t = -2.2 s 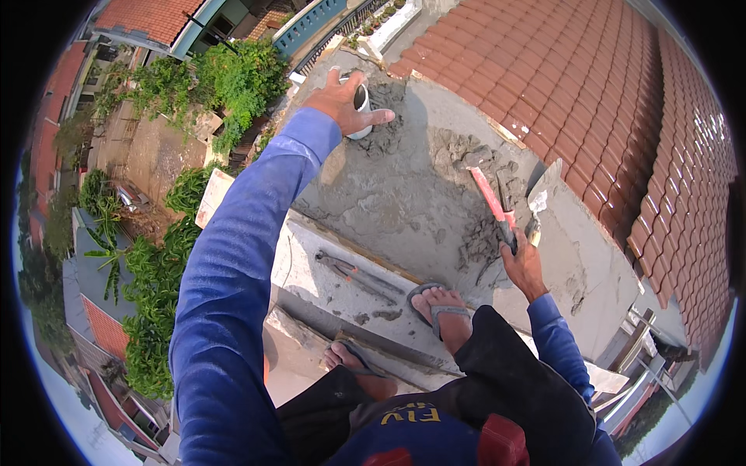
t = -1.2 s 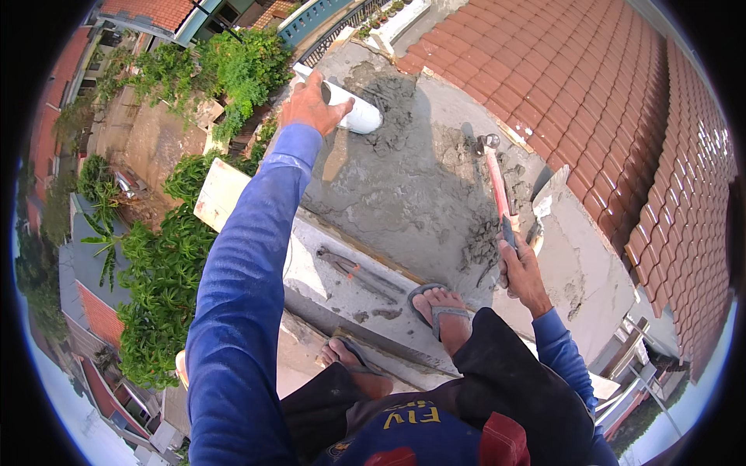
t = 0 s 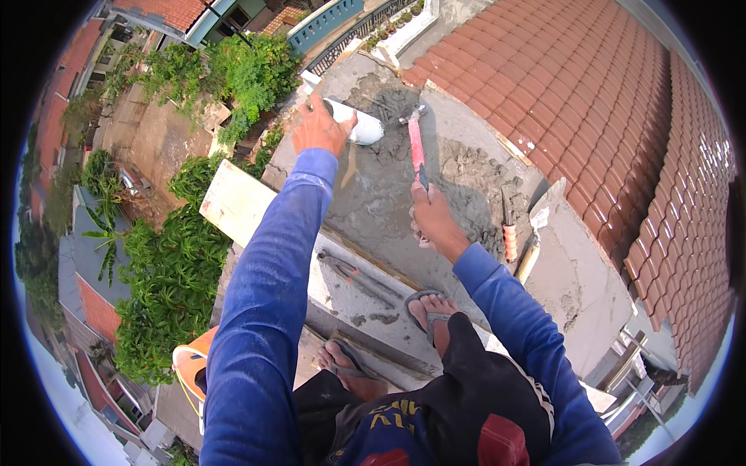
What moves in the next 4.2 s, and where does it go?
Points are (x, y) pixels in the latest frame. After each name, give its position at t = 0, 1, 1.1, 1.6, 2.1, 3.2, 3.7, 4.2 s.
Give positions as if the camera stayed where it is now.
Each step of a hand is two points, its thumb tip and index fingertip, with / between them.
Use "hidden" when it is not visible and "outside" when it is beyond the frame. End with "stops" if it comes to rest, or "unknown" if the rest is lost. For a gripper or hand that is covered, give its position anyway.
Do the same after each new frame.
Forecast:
red-handled hammer: (417, 157) (432, 164) (411, 161) (416, 145) (434, 142) (429, 149) (453, 150) (417, 155)
left hand: (356, 117)/(317, 99) (371, 136)/(337, 106) (368, 137)/(335, 107) (362, 139)/(332, 110) (363, 138)/(333, 108) (361, 138)/(333, 108) (362, 138)/(333, 108) (369, 135)/(341, 103)
right hand: (413, 187)/(413, 201) (406, 195)/(410, 204) (405, 193)/(410, 204) (412, 176)/(415, 188) (411, 178)/(416, 187) (419, 182)/(423, 197) (433, 176)/(419, 191) (409, 180)/(398, 199)

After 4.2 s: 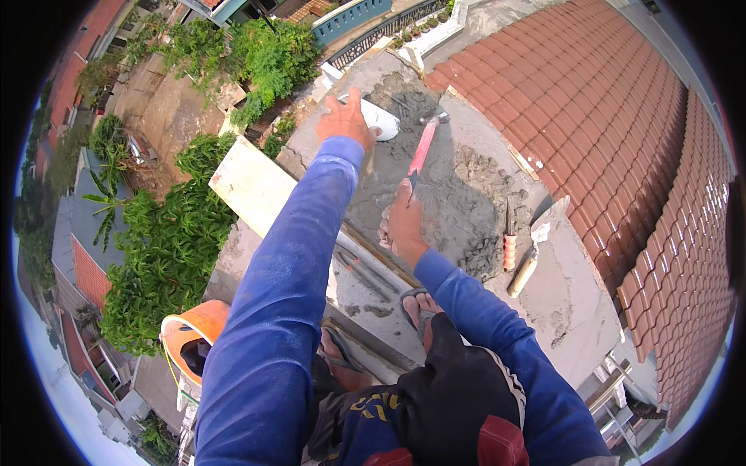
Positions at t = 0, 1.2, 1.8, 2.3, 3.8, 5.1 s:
white PVC pipe: (373, 119) (367, 119) (370, 119) (349, 92) (279, 270) (279, 270)
red-handled hammer: (420, 157) (457, 147) (457, 192) (466, 184) (477, 238) (477, 238)
wooden-handled trowel: (539, 238) (539, 238) (539, 238) (539, 238) (539, 238) (472, 123)
left hand: (375, 134)/(351, 101) (370, 134)/(352, 96) (368, 137)/(365, 100) (358, 108)/(327, 69) (288, 292)/(261, 236) (296, 208)/(252, 202)
right hand: (410, 180)/(398, 197) (433, 176)/(422, 192) (450, 222)/(445, 236) (466, 220)/(480, 219) (470, 269)/(488, 257) (492, 156)/(506, 139)

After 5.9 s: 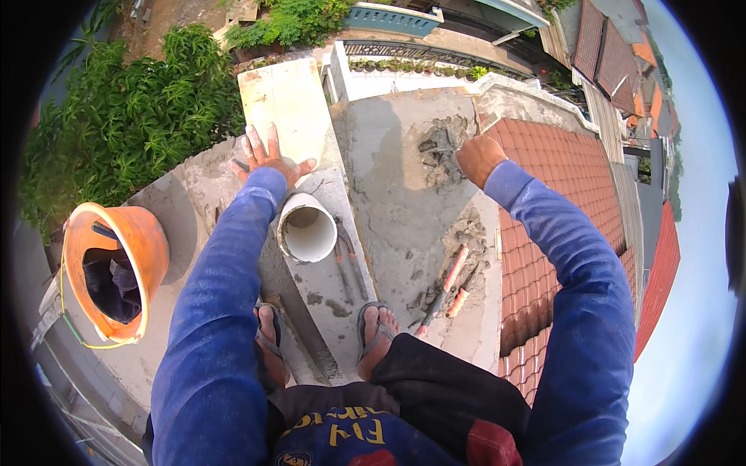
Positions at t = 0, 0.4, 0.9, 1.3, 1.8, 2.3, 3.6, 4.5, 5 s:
wooden-handled trowel: (452, 151) (482, 168) (463, 170) (482, 167) (441, 142) (444, 156) (466, 185) (459, 147) (449, 146)
right hand: (470, 164)/(471, 163) (499, 180)/(497, 176) (474, 195)/(474, 194) (501, 183)/(500, 179) (460, 154)/(462, 148) (469, 180)/(469, 174) (491, 210)/(488, 208) (490, 165)/(487, 163) (471, 160)/(473, 161)

